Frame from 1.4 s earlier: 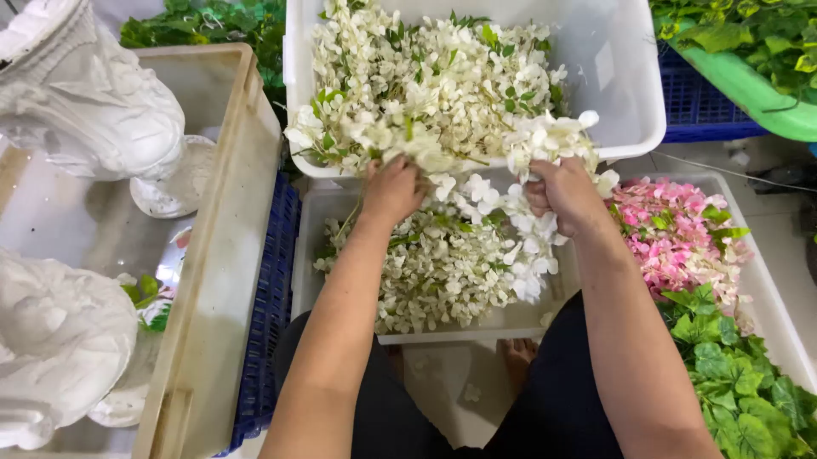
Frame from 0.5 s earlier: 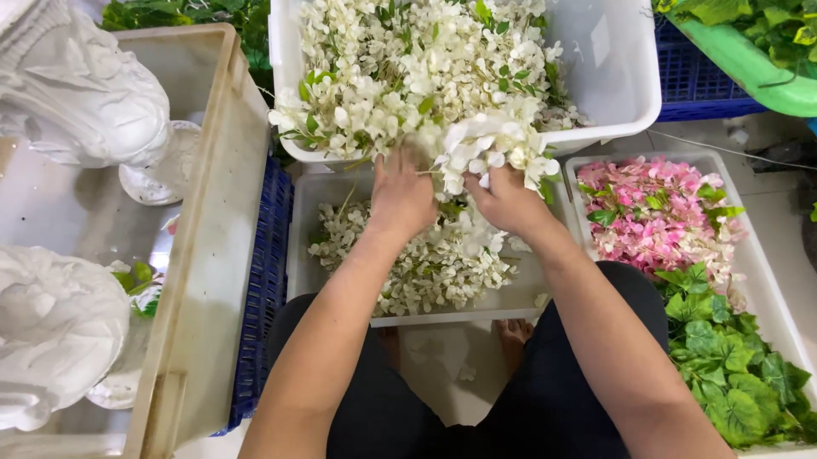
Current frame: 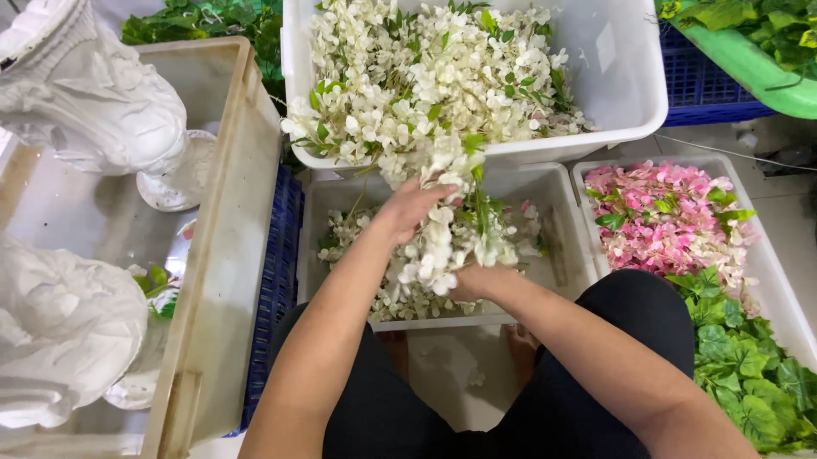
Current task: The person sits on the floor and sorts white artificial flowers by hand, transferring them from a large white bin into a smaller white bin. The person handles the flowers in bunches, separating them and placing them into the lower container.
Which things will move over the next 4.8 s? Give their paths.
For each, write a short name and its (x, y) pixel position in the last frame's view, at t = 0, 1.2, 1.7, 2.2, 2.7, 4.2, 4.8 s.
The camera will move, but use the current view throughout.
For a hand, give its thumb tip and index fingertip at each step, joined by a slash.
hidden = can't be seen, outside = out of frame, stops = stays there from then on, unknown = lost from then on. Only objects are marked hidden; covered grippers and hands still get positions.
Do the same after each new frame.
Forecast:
white artificial flower spray with green leaves: (444, 223) (450, 225) (466, 225) (480, 234) (482, 226) (465, 237) (468, 214)
left hand: (455, 184)/(433, 182) (457, 159)/(445, 138) (472, 187)/(490, 180) (503, 196)/(488, 233) (498, 210)/(491, 244) (459, 183)/(460, 182) (438, 148)/(444, 145)
right hand: (440, 289)/(454, 268) (449, 202)/(449, 192) (507, 131)/(478, 126) (585, 110)/(570, 106) (495, 167)/(489, 167) (487, 153)/(476, 166) (525, 119)/(510, 114)

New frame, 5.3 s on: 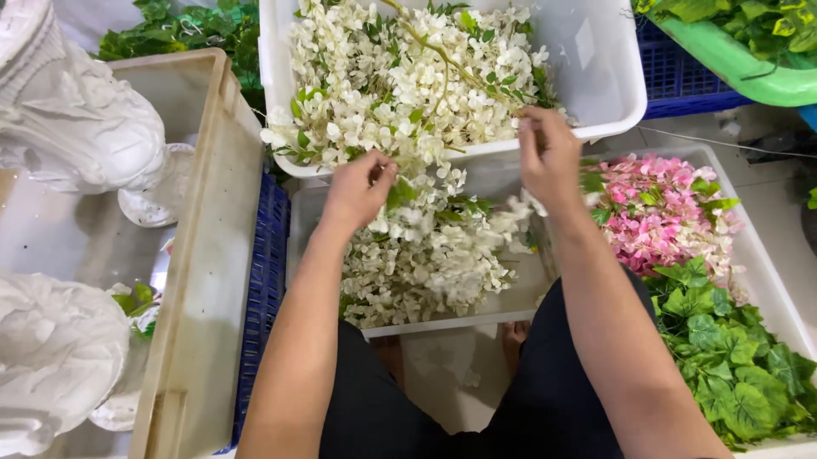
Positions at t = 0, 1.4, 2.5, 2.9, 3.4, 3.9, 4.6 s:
white artificial flower spray with green leaves: (453, 217) (430, 220) (426, 215) (428, 214) (432, 217) (434, 193) (447, 193)
left hand: (396, 176)/(395, 174) (409, 150)/(417, 158) (385, 147)/(395, 140) (368, 148)/(373, 151) (394, 149)/(409, 147) (439, 168)/(393, 165) (389, 161)/(391, 146)
right hand: (524, 122)/(517, 113) (437, 181)/(428, 189) (471, 158)/(455, 168) (509, 136)/(517, 146) (397, 225)/(410, 203) (408, 209)/(408, 202) (486, 151)/(471, 156)

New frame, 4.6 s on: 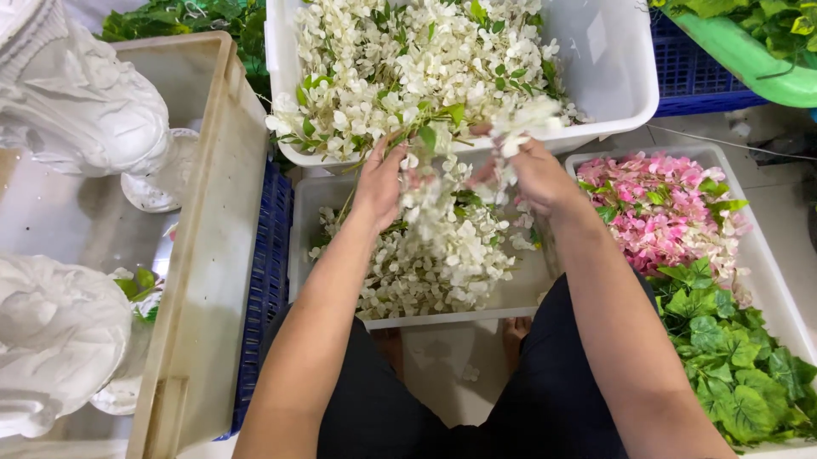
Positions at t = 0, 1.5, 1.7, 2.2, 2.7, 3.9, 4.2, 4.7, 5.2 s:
white artificial flower spray with green leaves: (453, 185) (450, 205) (458, 199) (460, 197) (465, 195) (457, 190) (469, 188) (474, 167) (464, 167)
left hand: (395, 150)/(398, 135) (413, 162)/(423, 142) (429, 177)/(435, 150) (444, 191)/(451, 193) (461, 216)/(450, 199) (445, 200)/(449, 163) (460, 200)/(448, 172) (457, 210)/(447, 185) (450, 206)/(445, 194)
right hand: (494, 143)/(479, 148) (494, 135)/(479, 177) (501, 130)/(481, 135) (438, 180)/(437, 173) (438, 169)/(440, 148) (454, 165)/(453, 167) (454, 162)/(461, 163) (463, 130)/(479, 161) (456, 158)/(466, 160)

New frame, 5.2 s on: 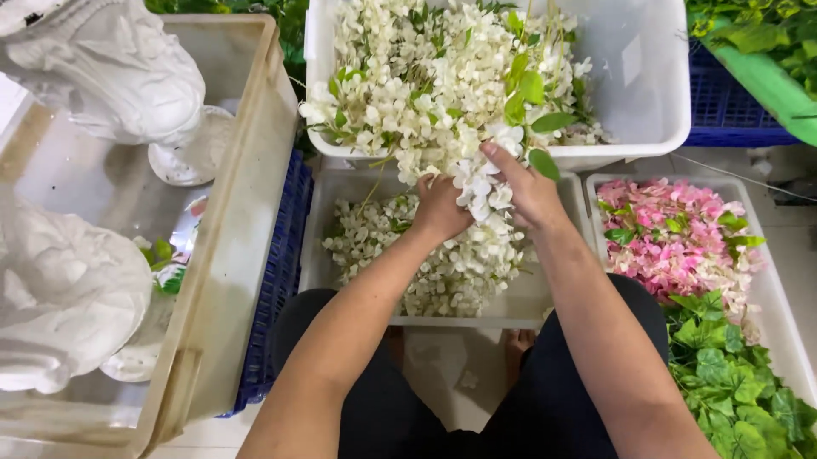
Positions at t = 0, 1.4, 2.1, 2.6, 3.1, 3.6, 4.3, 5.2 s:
white artificial flower spray with green leaves: (495, 172) (548, 173) (542, 193) (555, 178) (589, 162) (604, 139) (456, 197) (441, 179)
left hand: (475, 210)/(471, 197) (466, 236)/(448, 251) (496, 237)/(498, 230) (473, 226)/(459, 217) (429, 216)/(421, 212) (438, 239)/(412, 227) (423, 136)/(425, 118) (366, 118)/(369, 97)
right hand: (494, 162)/(500, 165) (584, 120)/(612, 131) (535, 146)/(536, 166) (588, 119)/(564, 135) (642, 120)/(615, 133) (631, 118)/(616, 137) (476, 187)/(483, 170) (479, 206)/(489, 188)

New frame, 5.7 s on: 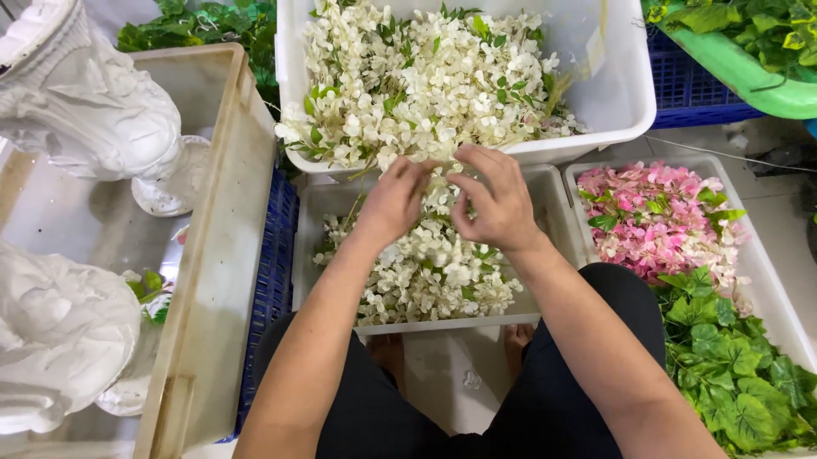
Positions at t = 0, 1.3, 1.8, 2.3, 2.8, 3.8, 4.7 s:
white artificial flower spray with green leaves: (440, 204) (414, 175) (393, 176) (379, 182) (387, 160) (394, 270) (422, 271)
left hand: (428, 182)/(440, 168) (398, 184)/(372, 134) (389, 179)/(374, 160) (364, 167)/(360, 156) (343, 166)/(329, 143) (374, 281)/(406, 240) (411, 288)/(405, 273)
right hand: (463, 190)/(445, 175) (499, 156)/(485, 169) (411, 248)/(442, 192) (428, 223)/(438, 205) (480, 203)/(485, 171) (458, 254)/(449, 242) (449, 306)/(450, 278)

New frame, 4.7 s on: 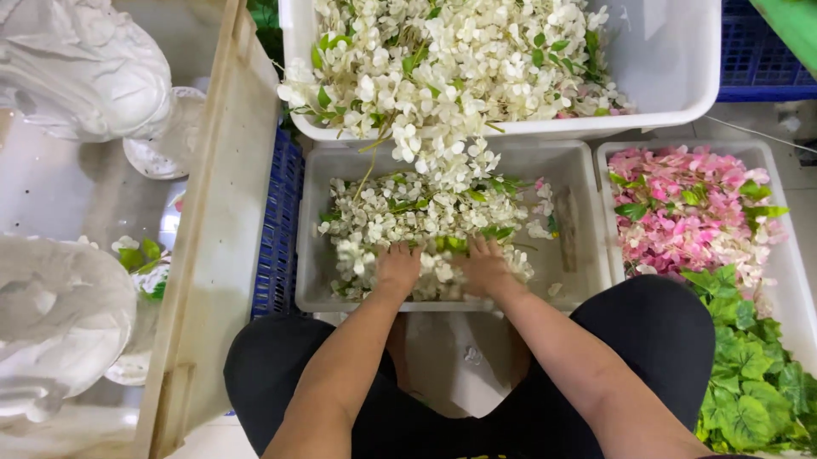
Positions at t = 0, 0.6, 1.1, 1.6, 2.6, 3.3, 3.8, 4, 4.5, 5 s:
white artificial flower spray with green leaves: (431, 252) (430, 254) (432, 237) (432, 230) (448, 246) stops
white artificial flower sprig: (440, 147) (440, 147) (440, 147) (440, 147) (448, 160) (441, 123) (422, 106) (430, 118) (420, 103) (469, 93)
left hand: (419, 269)/(413, 252) (424, 283)/(421, 283) (422, 270)/(415, 252) (425, 256)/(416, 243) (444, 206)/(436, 193) (443, 138)/(434, 138) (424, 121)/(417, 131) (375, 137)/(373, 140) (391, 175)/(381, 177) (407, 153)/(411, 156)
right hand: (458, 293)/(460, 262) (449, 295)/(458, 284) (450, 236)/(452, 245) (447, 251)/(455, 237) (465, 177)/(468, 174) (460, 126)/(455, 123) (503, 138)/(500, 134) (489, 133)/(494, 122) (434, 158)/(443, 127) (493, 134)/(517, 113)

